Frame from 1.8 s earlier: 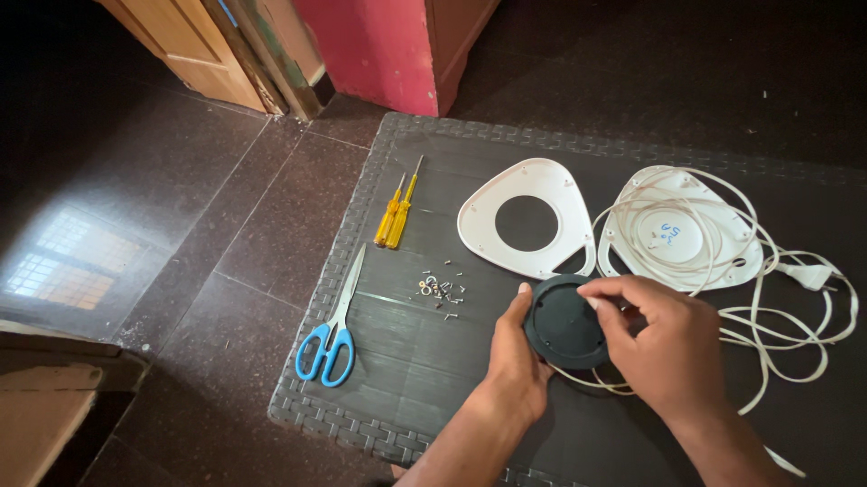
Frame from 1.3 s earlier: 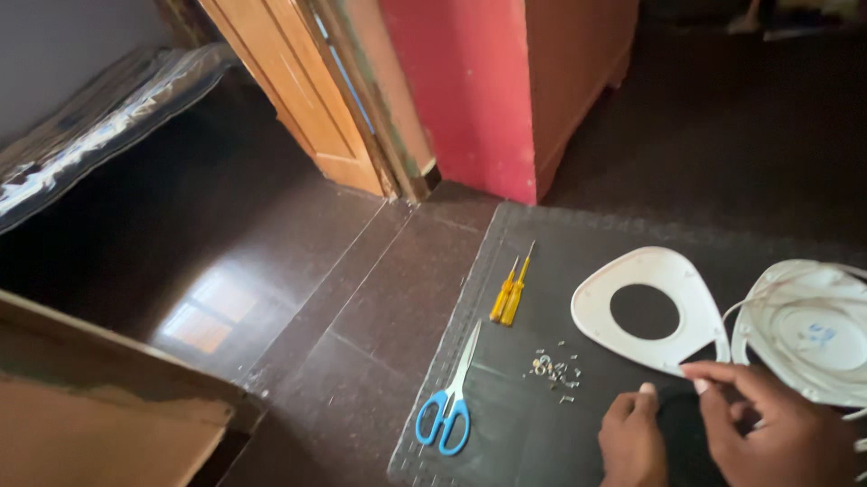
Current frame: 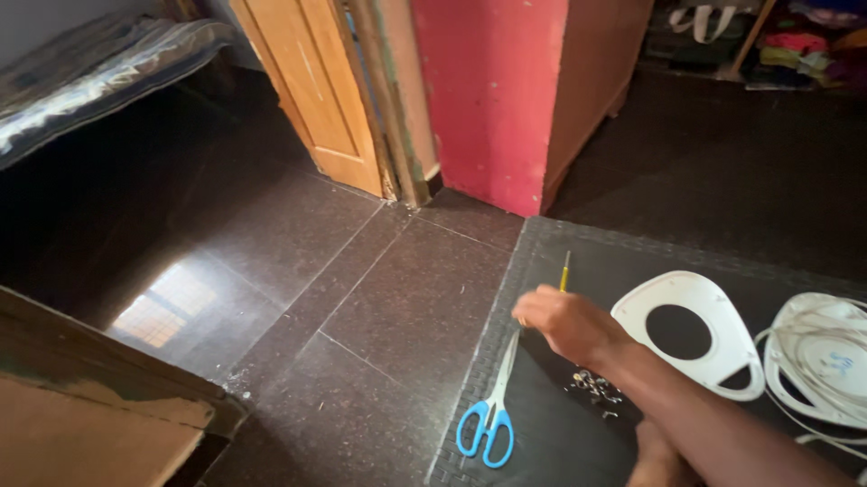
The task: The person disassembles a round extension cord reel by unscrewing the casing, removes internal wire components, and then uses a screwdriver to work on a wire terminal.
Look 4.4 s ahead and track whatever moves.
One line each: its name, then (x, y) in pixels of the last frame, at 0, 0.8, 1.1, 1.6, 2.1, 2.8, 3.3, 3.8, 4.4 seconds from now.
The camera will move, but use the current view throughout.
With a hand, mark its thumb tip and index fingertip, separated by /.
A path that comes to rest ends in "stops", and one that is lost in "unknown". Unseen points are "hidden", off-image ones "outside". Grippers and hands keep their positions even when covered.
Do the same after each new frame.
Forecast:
amber-handled tester screwdriver: (662, 382) outside outside outside outside outside outside outside outside
left hand: (717, 395)/(715, 403) (835, 483)/(822, 476) outside outside (815, 472)/(830, 480) (788, 474)/(818, 486) (781, 473)/outside (791, 476)/(807, 486) (792, 477)/outside
right hand: (542, 325)/(521, 321) outside outside outside outside outside outside outside outside

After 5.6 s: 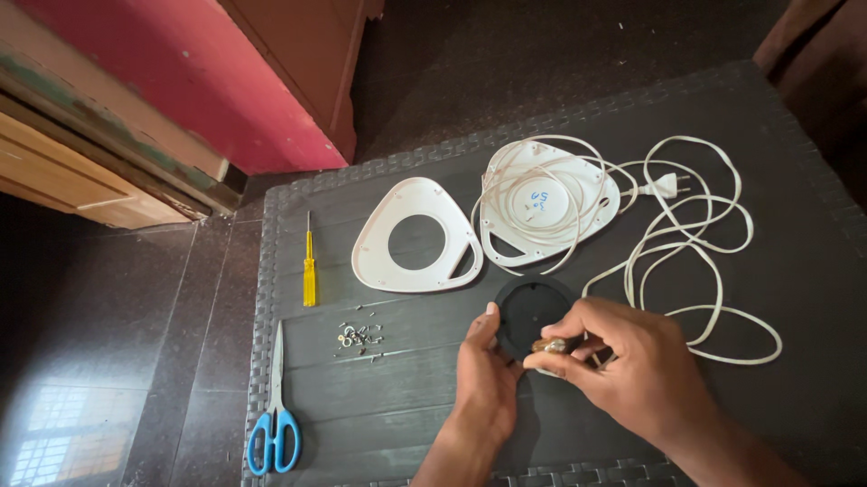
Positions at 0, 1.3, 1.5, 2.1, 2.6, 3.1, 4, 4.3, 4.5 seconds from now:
round black and blue cord reel hub: (536, 319) (537, 319) (536, 323) (538, 321) (538, 368) (515, 389) (518, 378) stops
amber-handled tester screwdriver: (550, 348) (550, 348) (546, 344) (550, 348) (541, 378) (539, 414) (535, 422) stops
left hand: (491, 306)/(509, 310) (493, 310)/(509, 310) (489, 309)/(511, 311) (494, 310)/(512, 311) (497, 329)/(535, 348) (473, 337)/(502, 358) (473, 334)/(502, 354) stops
right hand: (533, 365)/(544, 331) (545, 366)/(548, 334) (549, 357)/(526, 300) (538, 363)/(556, 342) (543, 396)/(520, 347) (541, 427)/(528, 410) (548, 458)/(498, 410) (557, 440)/(503, 418) (531, 453)/(506, 420)

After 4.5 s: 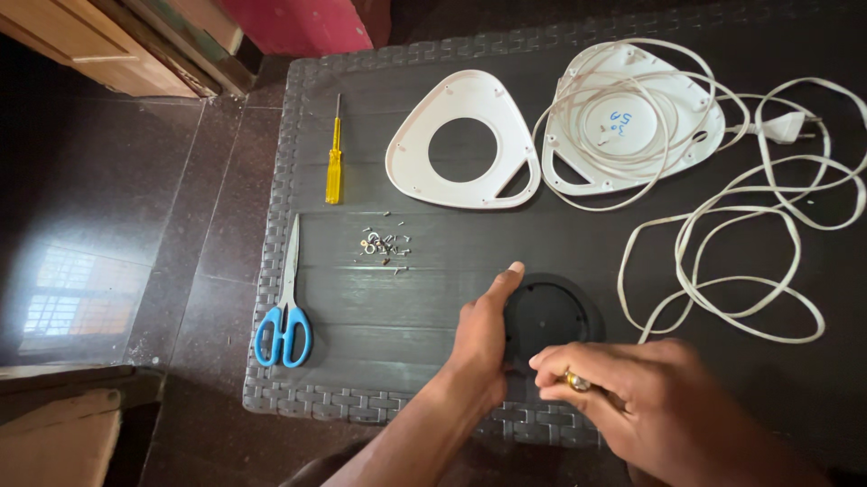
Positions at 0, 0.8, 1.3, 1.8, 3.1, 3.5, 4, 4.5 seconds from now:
amber-handled tester screwdriver: (573, 380) (569, 371) (592, 354) (669, 279) (626, 265) (621, 268) (612, 267) (626, 268)
left hand: (515, 269)/(534, 294) (500, 264)/(525, 286) (505, 265)/(536, 288) (516, 256)/(525, 278) (364, 248)/(355, 235) (381, 250)/(367, 230) (390, 250)/(387, 232) (370, 242)/(365, 246)
right hand: (566, 408)/(543, 369) (591, 380)/(538, 346) (562, 366)/(589, 339) (673, 239)/(683, 254) (603, 272)/(604, 264) (595, 269)/(595, 270) (583, 270)/(605, 260) (596, 269)/(617, 272)

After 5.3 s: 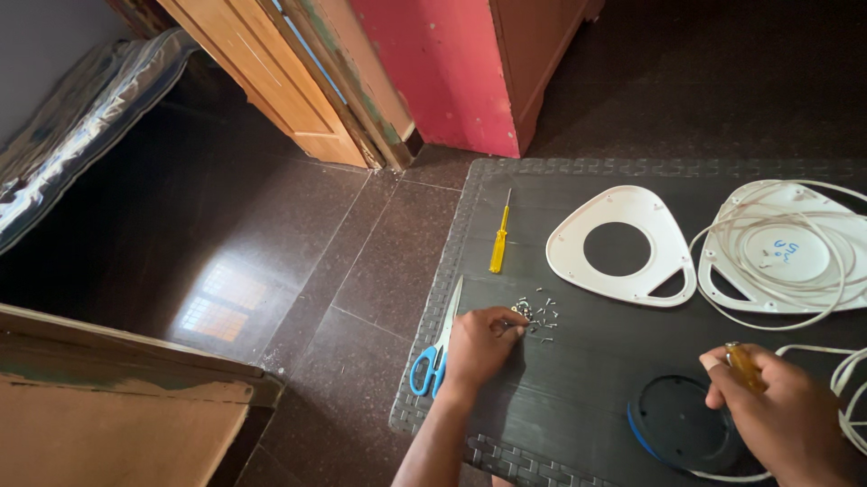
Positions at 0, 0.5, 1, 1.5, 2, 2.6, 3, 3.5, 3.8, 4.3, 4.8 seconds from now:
round black and blue cord reel hub: (681, 425) (681, 425) (681, 425) (681, 425) (681, 425) (681, 425) (693, 403) (699, 394) (706, 401) (714, 388) (724, 395)
amber-handled tester screwdriver: (744, 371) (742, 370) (742, 370) (780, 360) (780, 357) (764, 374) (774, 375) (756, 376) (750, 376) (767, 365) (748, 366)
left hand: (521, 333)/(520, 319) (531, 323)/(529, 314) (543, 312)/(540, 306) (532, 313)/(534, 314) (559, 303)/(559, 300) (706, 340)/(699, 329) (680, 397)/(640, 356) (677, 377)/(663, 364) (683, 378)/(672, 381) (700, 387)/(690, 374) (704, 390)/(698, 389)
right hand: (713, 362)/(713, 370) (707, 363)/(711, 371) (708, 362)/(710, 369) (743, 353)/(741, 369) (743, 349)/(740, 357) (726, 370)/(710, 392) (724, 375)/(719, 381) (713, 376)/(712, 364) (712, 373)/(707, 360) (723, 358)/(717, 359) (711, 367)/(708, 365)

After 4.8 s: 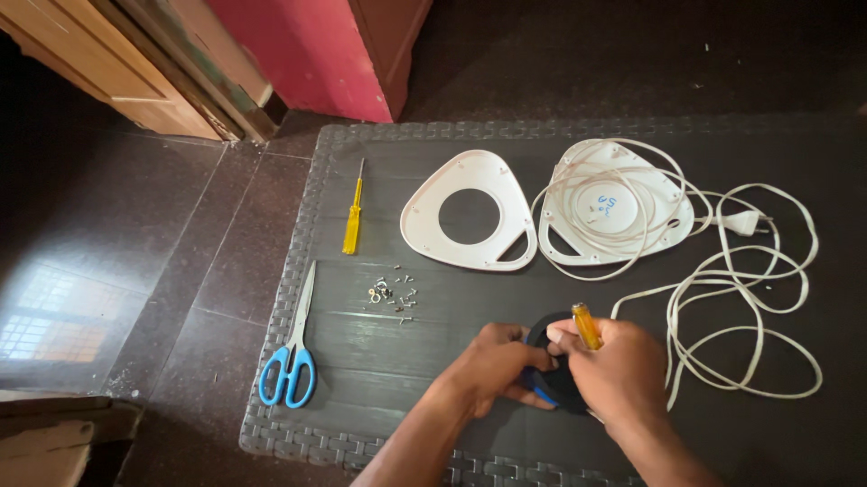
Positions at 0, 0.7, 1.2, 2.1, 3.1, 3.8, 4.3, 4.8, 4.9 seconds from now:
round black and blue cord reel hub: (566, 363) (572, 363) (578, 369) (576, 389) stops
amber-handled tester screwdriver: (588, 329) (584, 328) (597, 323) (615, 321) (600, 338) (596, 338) (607, 339) (588, 340) (592, 332)
left hand: (552, 358)/(550, 356) (555, 355)/(560, 355) (559, 364)/(564, 357) (567, 378)/(554, 344) stops
right hand: (557, 335)/(557, 332) (558, 330)/(573, 302) (565, 336)/(583, 304) (607, 319)/(601, 293) (595, 348)/(585, 315) (591, 336)/(590, 304) (586, 336)/(612, 317) (589, 339)/(586, 303) (586, 331)/(599, 305)

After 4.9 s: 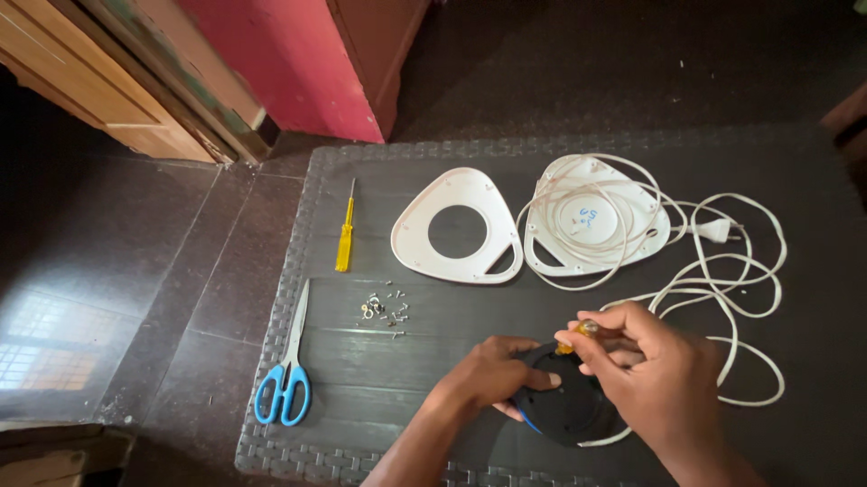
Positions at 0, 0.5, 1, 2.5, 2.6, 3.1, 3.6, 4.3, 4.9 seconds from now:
amber-handled tester screwdriver: (576, 338) (572, 342) (570, 344) (567, 347) (569, 340) (577, 347) (584, 347) (591, 349) (582, 351)
left hand: (555, 382)/(552, 363) (553, 380)/(552, 362) (557, 381)/(555, 363) (552, 381)/(555, 363) (554, 380)/(555, 364) (555, 381)/(555, 364) (551, 382)/(554, 357) (553, 391)/(518, 342) (566, 415)/(542, 345)
right hand: (570, 337)/(581, 311) (580, 344)/(565, 307) (588, 342)/(567, 291) (585, 354)/(553, 309) (571, 346)/(559, 320) (571, 351)/(562, 301) (583, 347)/(578, 328) (570, 357)/(586, 336) (560, 359)/(574, 341)

